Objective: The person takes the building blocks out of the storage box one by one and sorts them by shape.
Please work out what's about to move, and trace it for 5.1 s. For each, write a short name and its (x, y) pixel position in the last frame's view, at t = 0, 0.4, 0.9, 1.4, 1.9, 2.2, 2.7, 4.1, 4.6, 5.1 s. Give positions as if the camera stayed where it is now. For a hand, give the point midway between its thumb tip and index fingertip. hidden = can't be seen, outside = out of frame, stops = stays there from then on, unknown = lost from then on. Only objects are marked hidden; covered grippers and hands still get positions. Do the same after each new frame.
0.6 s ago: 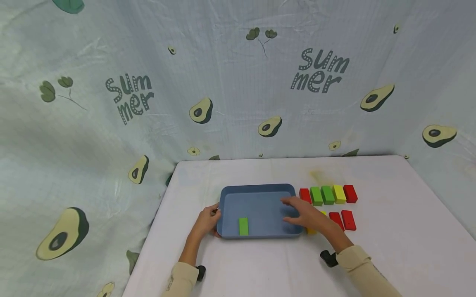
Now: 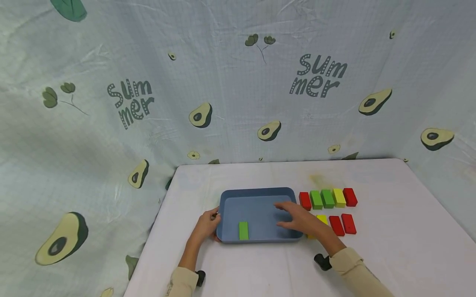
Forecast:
right hand: (273, 215) (266, 217) (260, 223) (256, 224) (253, 227) (251, 227) (246, 227) (241, 230) stops

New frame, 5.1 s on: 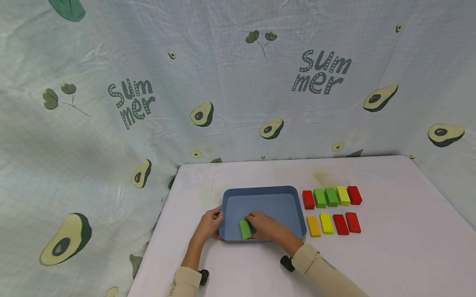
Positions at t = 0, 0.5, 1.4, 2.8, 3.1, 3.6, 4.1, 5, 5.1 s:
green rectangular building block: (245, 229) (247, 227) (253, 224) (264, 217) (267, 216) (271, 214) (276, 214) (283, 213) (284, 211)
right hand: (245, 229) (246, 226) (251, 224) (262, 216) (266, 214) (271, 213) (275, 213) (282, 211) (283, 210)

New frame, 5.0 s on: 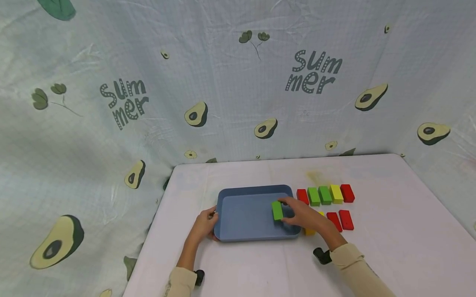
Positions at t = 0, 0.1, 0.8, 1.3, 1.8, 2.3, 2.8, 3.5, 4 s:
green rectangular building block: (277, 211) (279, 210) (288, 206) (294, 205) (301, 205) (309, 206) (316, 207) (326, 206) (346, 208)
right hand: (276, 210) (278, 209) (287, 205) (293, 204) (301, 204) (308, 206) (315, 206) (325, 205) (344, 208)

